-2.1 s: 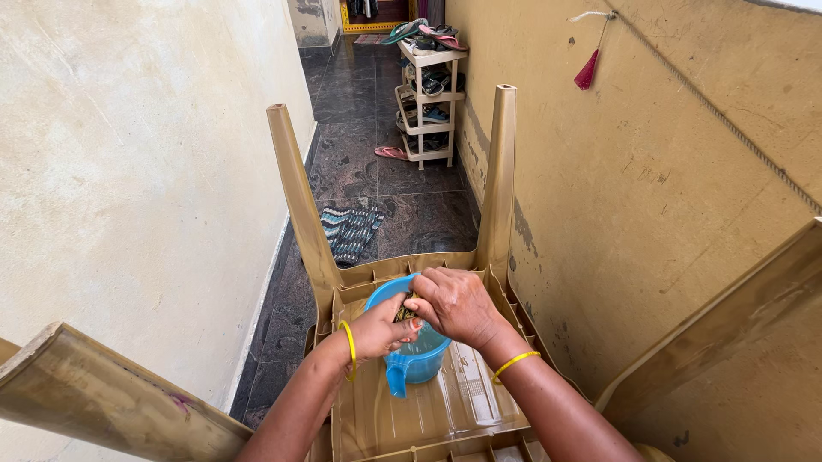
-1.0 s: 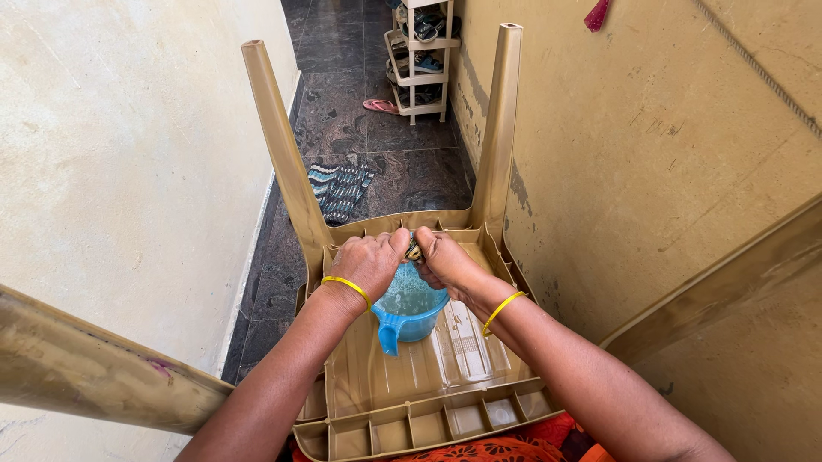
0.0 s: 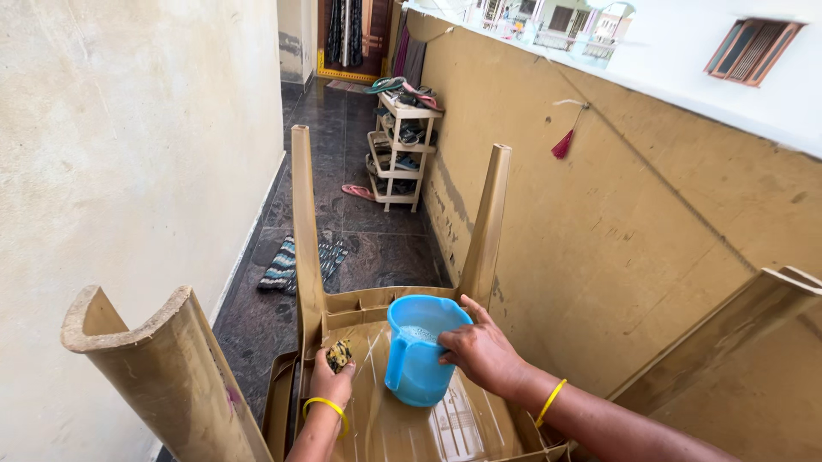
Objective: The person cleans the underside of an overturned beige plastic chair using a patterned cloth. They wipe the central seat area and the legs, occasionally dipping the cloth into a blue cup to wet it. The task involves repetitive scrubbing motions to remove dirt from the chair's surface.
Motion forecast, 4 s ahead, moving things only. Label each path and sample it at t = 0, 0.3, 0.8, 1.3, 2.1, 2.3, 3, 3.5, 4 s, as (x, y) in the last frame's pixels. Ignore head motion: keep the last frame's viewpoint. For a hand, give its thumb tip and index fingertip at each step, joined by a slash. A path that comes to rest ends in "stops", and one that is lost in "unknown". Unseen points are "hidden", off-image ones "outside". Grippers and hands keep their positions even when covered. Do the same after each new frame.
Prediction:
yellow and black patterned cloth: (338, 355) (347, 357) (351, 353) (372, 354) (395, 372) (401, 371) (412, 366) (406, 381) (404, 373)
blue plastic mug: (424, 349) (502, 237) outside hidden hidden hidden hidden hidden hidden
left hand: (353, 361)/(336, 349) (360, 365)/(343, 352) (366, 361)/(352, 347) (377, 371)/(366, 347) (397, 377)/(393, 357) (397, 376)/(391, 364) (389, 363)/(384, 362) (394, 359)/(390, 359) (385, 349)/(388, 353)
right hand: (447, 358)/(453, 352) (533, 238)/(533, 229) outside unknown

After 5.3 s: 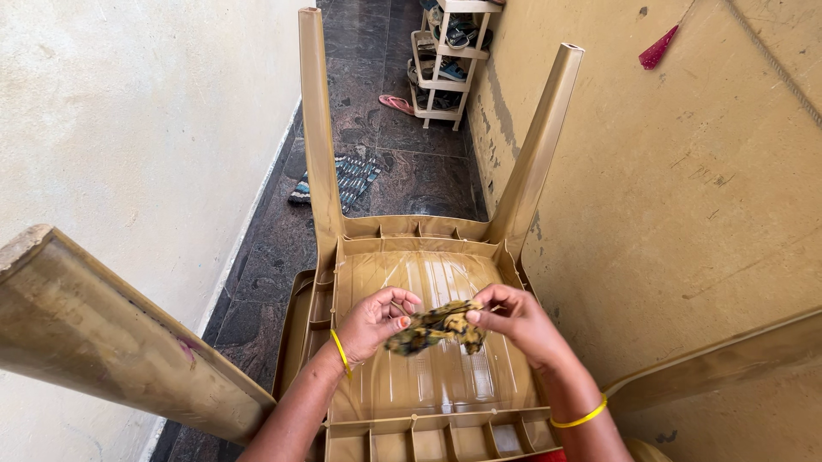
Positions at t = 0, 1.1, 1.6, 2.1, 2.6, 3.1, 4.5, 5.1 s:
yellow and black patterned cloth: (437, 327) (465, 279) (351, 374) (366, 257) (479, 273) (451, 371) (348, 332) (480, 347)
left hand: (409, 323)/(415, 307) (367, 297)/(347, 274) (326, 274)/(334, 264) (339, 275)/(339, 266) (352, 277)/(344, 268) (357, 278)/(344, 267) (377, 352)/(373, 347) (459, 318)/(457, 318)
right hand: (472, 318)/(475, 315) (487, 305)/(457, 287) (382, 401)/(360, 408) (388, 274)/(375, 258) (495, 290)/(498, 289) (464, 373)/(471, 378) (514, 306)/(510, 300) (529, 292)/(525, 281)

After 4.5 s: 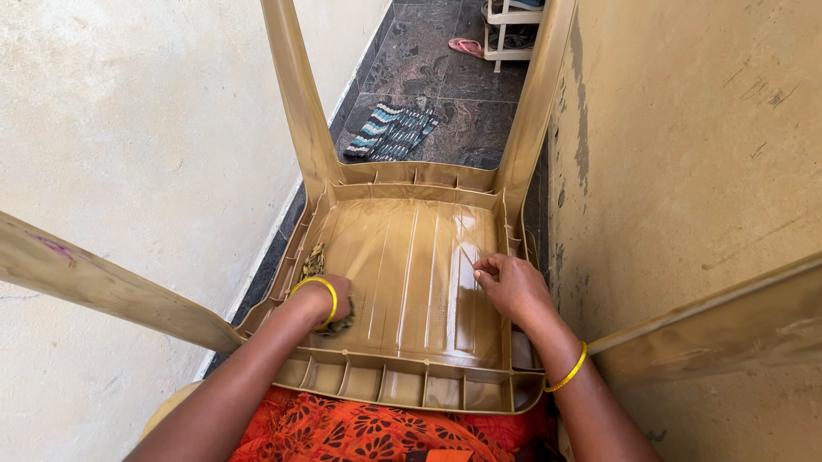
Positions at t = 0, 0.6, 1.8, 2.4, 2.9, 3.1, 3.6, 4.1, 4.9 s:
yellow and black patterned cloth: (317, 285) (438, 312) (475, 225) (343, 210) (318, 286) (369, 343) (474, 318) (397, 290) (492, 224)
left hand: (342, 306)/(345, 302) (417, 281)/(418, 281) (471, 236)/(475, 216) (329, 236)/(333, 229) (309, 340)/(311, 339) (368, 340)/(372, 341) (459, 298)/(466, 292) (333, 253)/(319, 224) (342, 270)/(331, 250)
right hand: (478, 273)/(480, 267) (496, 259)/(497, 247) (484, 280)/(485, 254) (441, 305)/(432, 274) (442, 305)/(433, 274) (449, 291)/(443, 271) (490, 241)/(484, 222) (403, 323)/(389, 296) (485, 244)/(484, 233)

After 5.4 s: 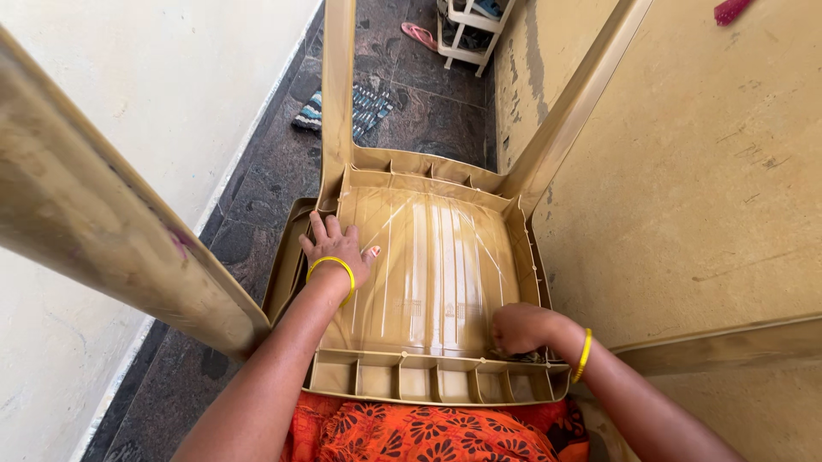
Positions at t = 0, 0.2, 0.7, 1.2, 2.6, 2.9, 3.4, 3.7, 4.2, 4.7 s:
yellow and black patterned cloth: (520, 353) (434, 345) (466, 321) (395, 300) (490, 243) (468, 344) (346, 338) (376, 279) (408, 240) (378, 183)
left hand: (373, 250)/(349, 230) (370, 230)/(349, 213) (359, 217)/(344, 207) (349, 214)/(345, 209) (356, 223)/(353, 221) (360, 220)/(353, 218) (351, 207)/(347, 206) (338, 193)/(338, 185) (392, 260)/(395, 238) (365, 173)/(359, 161)
right hand: (500, 346)/(503, 348) (404, 340)/(403, 339) (517, 287)/(505, 281) (388, 351)/(386, 341) (491, 250)/(501, 253) (473, 332)/(509, 354) (354, 336)/(377, 343) (410, 267)/(391, 259) (463, 226)/(466, 216) (465, 229)/(470, 214)

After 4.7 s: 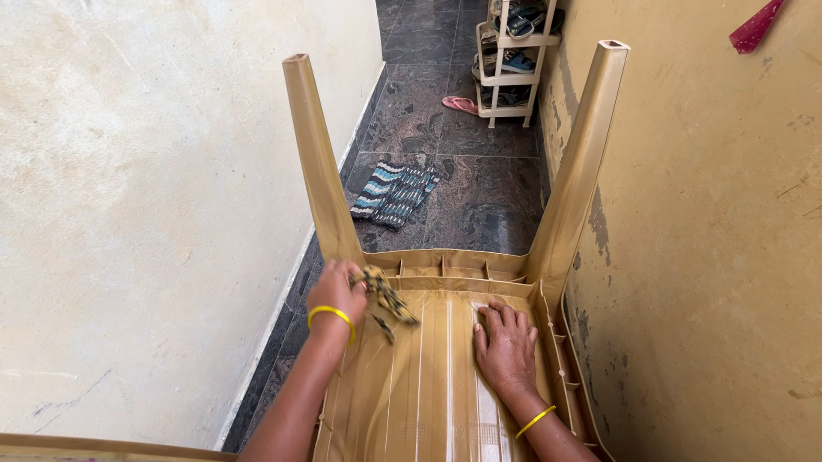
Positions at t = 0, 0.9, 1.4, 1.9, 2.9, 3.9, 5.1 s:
yellow and black patterned cloth: (380, 294) (406, 252) (403, 250) (412, 241) (379, 270) (445, 302) (420, 278)
left hand: (365, 288)/(356, 278) (401, 238)/(400, 236) (426, 275)/(420, 267) (401, 234)/(404, 235) (378, 260)/(374, 254) (413, 383)/(407, 341) (412, 392)/(409, 344)
right hand: (478, 328)/(484, 309) (478, 328)/(484, 308) (479, 329)/(485, 309) (480, 327)/(486, 308) (480, 326)/(486, 306) (481, 332)/(484, 313) (416, 281)/(427, 279)

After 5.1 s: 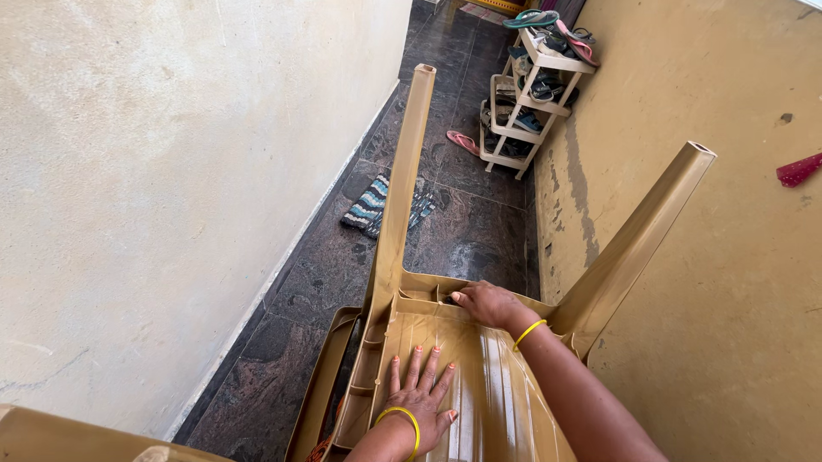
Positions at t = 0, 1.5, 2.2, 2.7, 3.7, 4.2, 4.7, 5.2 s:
yellow and black patterned cloth: (455, 298) (536, 312) (542, 296) (530, 373) (439, 324) outside (529, 400) (525, 338)
left hand: (455, 414)/(451, 364) (456, 415)/(453, 366) (461, 409)/(457, 361) (455, 404)/(452, 356) (391, 326)/(384, 305) (395, 326)/(390, 305) (397, 326)/(390, 307) (408, 329)/(402, 311)
right hand: (455, 301)/(459, 299) (546, 314)/(556, 309) (555, 308)/(565, 312) (556, 357)/(550, 350) (412, 350)/(400, 330) outside (571, 391)/(549, 374) (526, 355)/(543, 349)

